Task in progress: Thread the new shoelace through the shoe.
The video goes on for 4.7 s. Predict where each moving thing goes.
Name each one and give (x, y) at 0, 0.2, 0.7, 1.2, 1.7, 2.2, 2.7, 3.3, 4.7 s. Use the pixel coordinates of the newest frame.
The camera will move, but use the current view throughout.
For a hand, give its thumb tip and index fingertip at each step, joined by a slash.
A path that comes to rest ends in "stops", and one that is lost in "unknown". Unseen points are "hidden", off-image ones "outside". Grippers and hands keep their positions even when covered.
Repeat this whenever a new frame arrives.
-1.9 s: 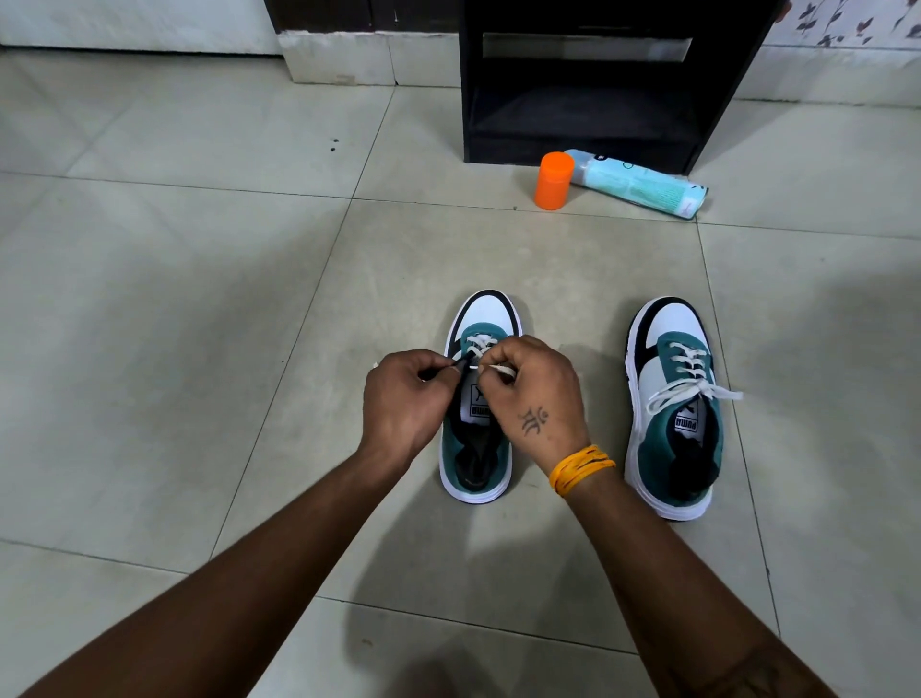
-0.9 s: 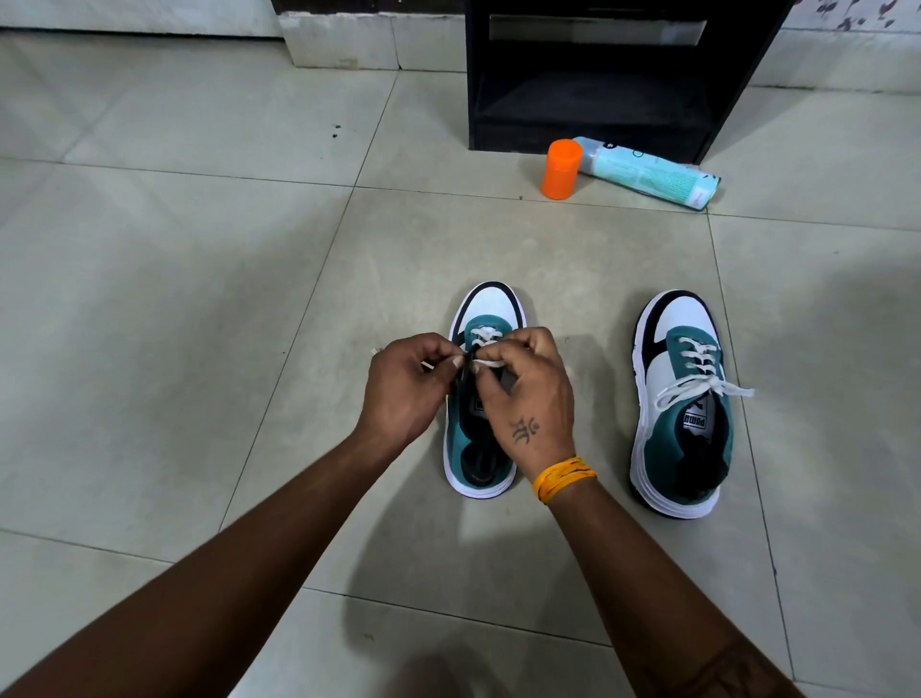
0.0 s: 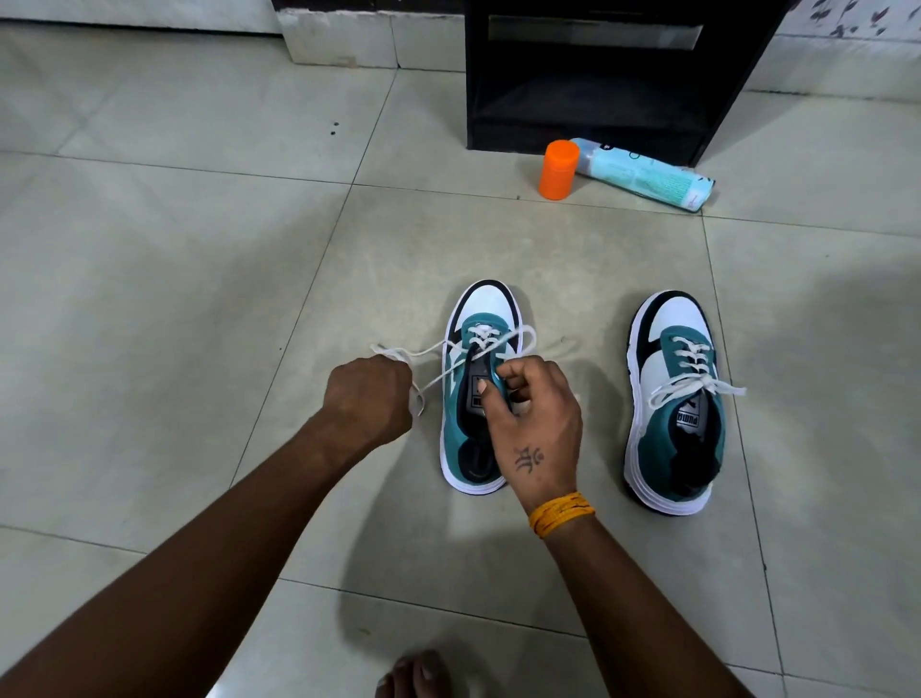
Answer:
white shoelace: (472, 348) (480, 340) (481, 344) (477, 345) (484, 344) (471, 342) (460, 271) (442, 267) (480, 344)
left hand: (405, 397)/(398, 385) (435, 374)/(431, 365) (436, 372)/(434, 365) (435, 385)/(435, 397) (470, 329)/(468, 340) (463, 318)/(466, 317) (464, 256)/(476, 255) (443, 228)/(458, 228) (468, 318)/(478, 315)
right hand: (485, 381)/(500, 377) (485, 382)/(498, 379) (486, 383)/(498, 380) (487, 383)/(501, 381) (489, 383)/(501, 381) (487, 383)/(501, 381) (458, 290)/(466, 292) (437, 308)/(445, 313) (480, 385)/(496, 353)

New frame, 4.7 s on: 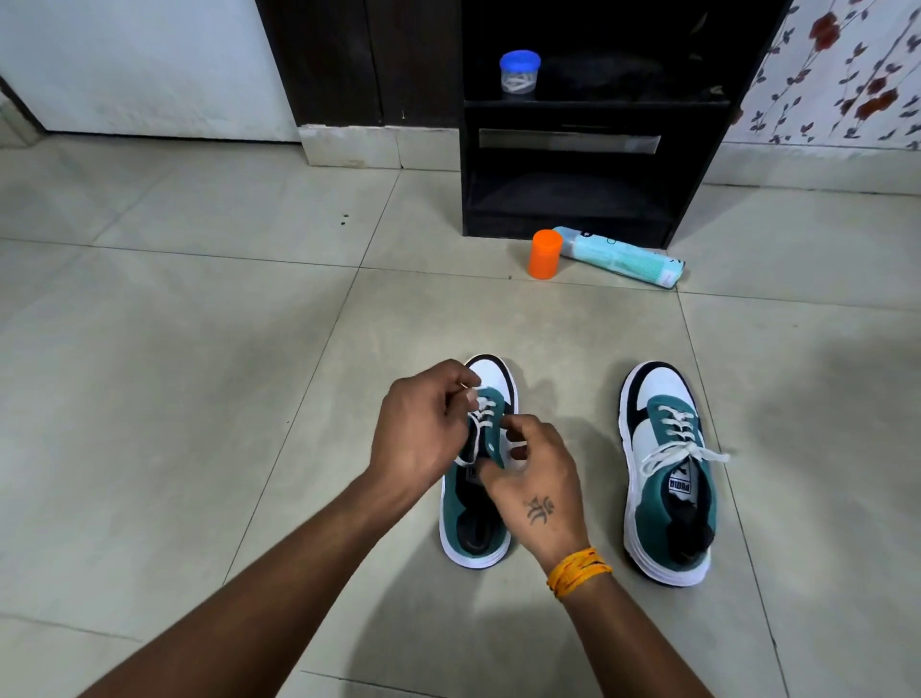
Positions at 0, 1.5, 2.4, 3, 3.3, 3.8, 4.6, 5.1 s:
white shoelace: (479, 417) (484, 413) (483, 420) (475, 423) (475, 423) (477, 418) (478, 417) (515, 421)
left hand: (468, 394)/(477, 391) (481, 437)/(488, 434) (480, 454)/(478, 423) (463, 479)/(448, 479) (462, 476)/(447, 478) (459, 468)/(445, 472) (456, 469)/(446, 471) (507, 426)/(508, 413)
right hand: (480, 457)/(494, 425) (509, 452)/(499, 434) (515, 430)/(507, 436) (512, 438)/(518, 444) (532, 447)/(532, 435) (522, 443)/(522, 426) (515, 435)/(516, 443) (528, 424)/(518, 410)

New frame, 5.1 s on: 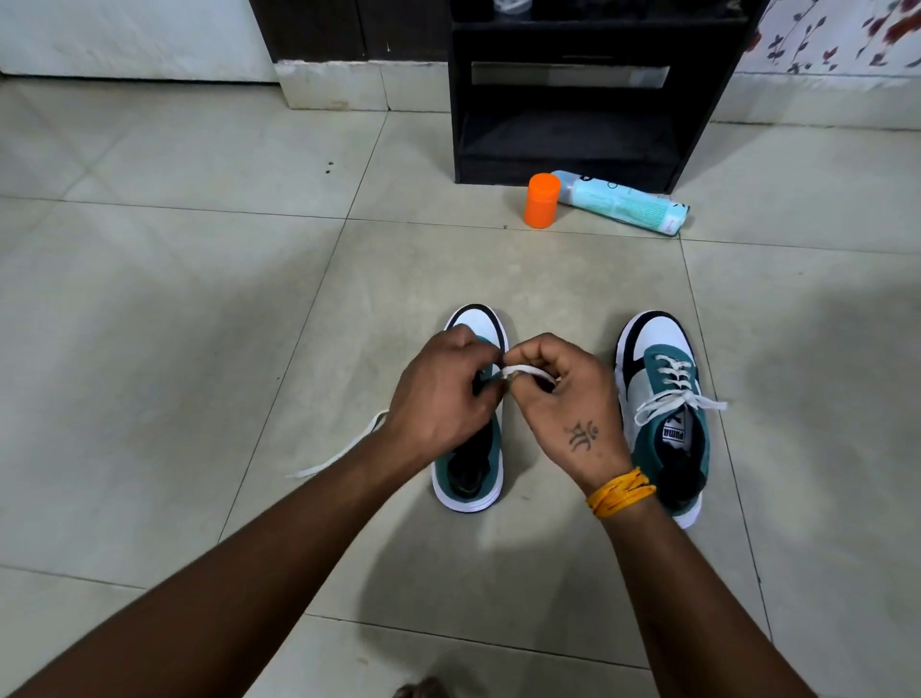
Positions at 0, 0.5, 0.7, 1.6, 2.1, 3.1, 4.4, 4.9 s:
white shoelace: (507, 371) (479, 351) (473, 353) (471, 354) (474, 363) (465, 381) (467, 374) (467, 370)
left hand: (498, 376)/(499, 363) (486, 326)/(481, 351) (472, 312)/(453, 345) (470, 339)/(470, 340) (455, 361)/(456, 362) (446, 396)/(446, 396) (430, 402)/(433, 400) (431, 396)/(433, 398)
right hand: (520, 374)/(509, 359) (483, 359)/(483, 366) (510, 362)/(513, 372) (493, 350)/(490, 360) (508, 366)/(505, 347) (473, 389)/(471, 389) (478, 410)/(491, 402) (479, 409)/(492, 403)

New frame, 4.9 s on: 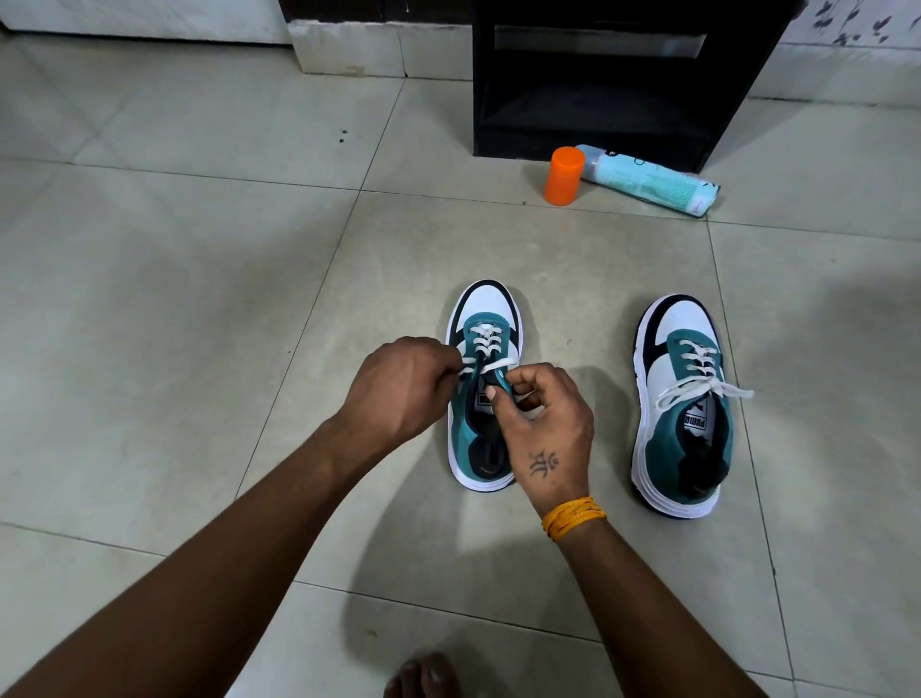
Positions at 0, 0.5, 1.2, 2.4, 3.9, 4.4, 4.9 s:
white shoelace: (485, 350) (482, 351) (479, 353) (452, 324) (502, 338) (495, 342) (495, 341)
left hand: (447, 375)/(449, 377) (424, 366)/(435, 359) (451, 347)/(439, 376) (439, 303)/(450, 334) (489, 351)/(499, 355) (480, 384)/(477, 385) (482, 379)/(482, 379)
right hand: (496, 389)/(510, 384) (498, 390)/(512, 385) (507, 388)/(515, 387) (487, 314)/(479, 322) (498, 387)/(509, 373) stops

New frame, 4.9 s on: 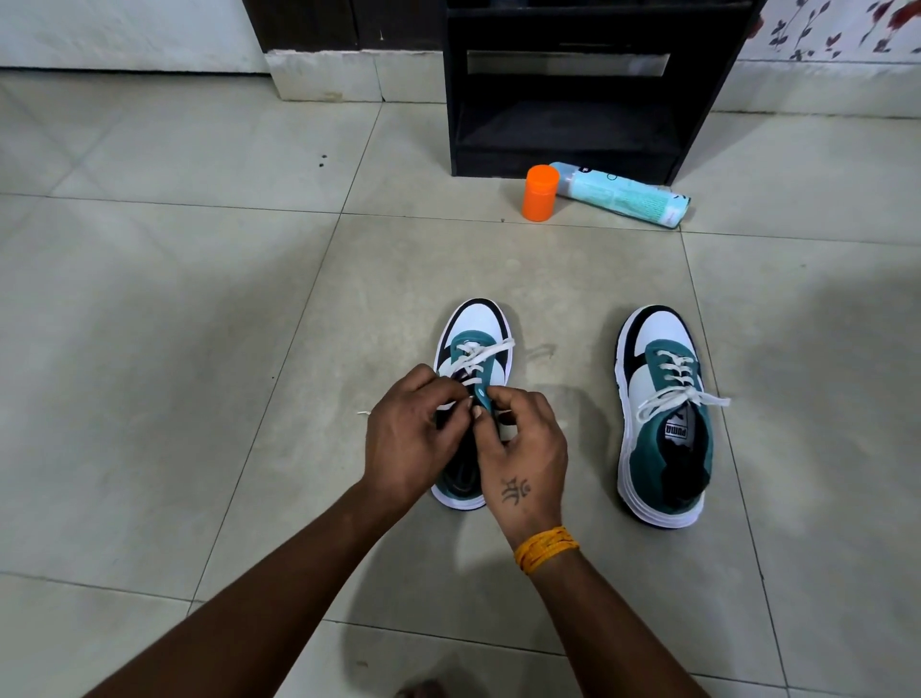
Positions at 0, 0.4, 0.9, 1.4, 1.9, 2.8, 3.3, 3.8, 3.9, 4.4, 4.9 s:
white shoelace: (475, 360) (474, 359) (476, 379) (473, 367) (474, 379) (471, 374) (470, 374) (469, 367) (470, 365) (468, 363) (465, 355)
left hand: (464, 398)/(465, 398) (463, 396)/(472, 389) (463, 412)/(444, 383) (458, 409)/(438, 413) (456, 407)/(438, 411) (434, 388)/(439, 375) (418, 384)/(420, 388) (432, 364)/(439, 360) (433, 356)/(452, 352) (430, 322)/(427, 337) (426, 301)/(424, 319)
right hand: (484, 409)/(488, 394) (498, 402)/(490, 386) (537, 390)/(529, 395) (522, 391)/(523, 396) (526, 399)/(527, 408) (507, 391)/(503, 386) (509, 388)/(508, 392) (506, 354)/(496, 352) (514, 347)/(491, 342) (495, 325)/(499, 329) (488, 287)/(495, 288)

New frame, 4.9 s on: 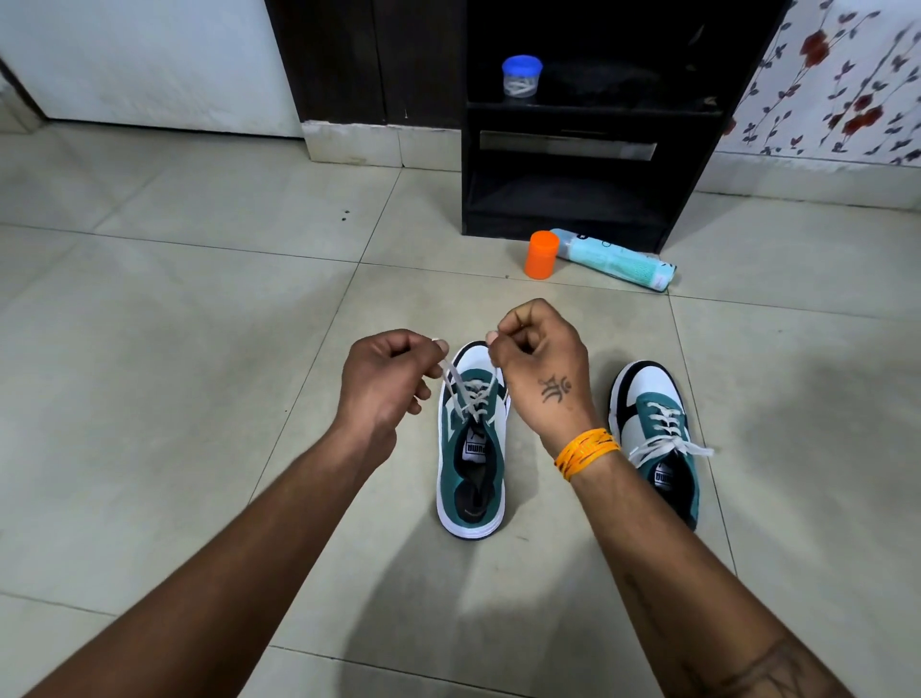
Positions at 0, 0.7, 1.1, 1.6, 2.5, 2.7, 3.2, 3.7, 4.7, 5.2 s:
left hand: (441, 346)/(438, 362) (451, 382)/(475, 365) (460, 373)/(456, 377) (474, 384)/(474, 373) (464, 383)/(452, 402) (444, 355)/(423, 394) (418, 409)/(424, 416) (438, 410)/(441, 414) (441, 366)/(464, 369) (474, 348)/(477, 328)
right hand: (496, 337)/(502, 338) (469, 360)/(468, 368) (483, 356)/(484, 375) (490, 359)/(485, 387) (480, 404)/(481, 411) (516, 399)/(511, 409) (513, 426)/(509, 414) (512, 420)/(510, 429) (502, 376)/(488, 372) (507, 333)/(490, 317)

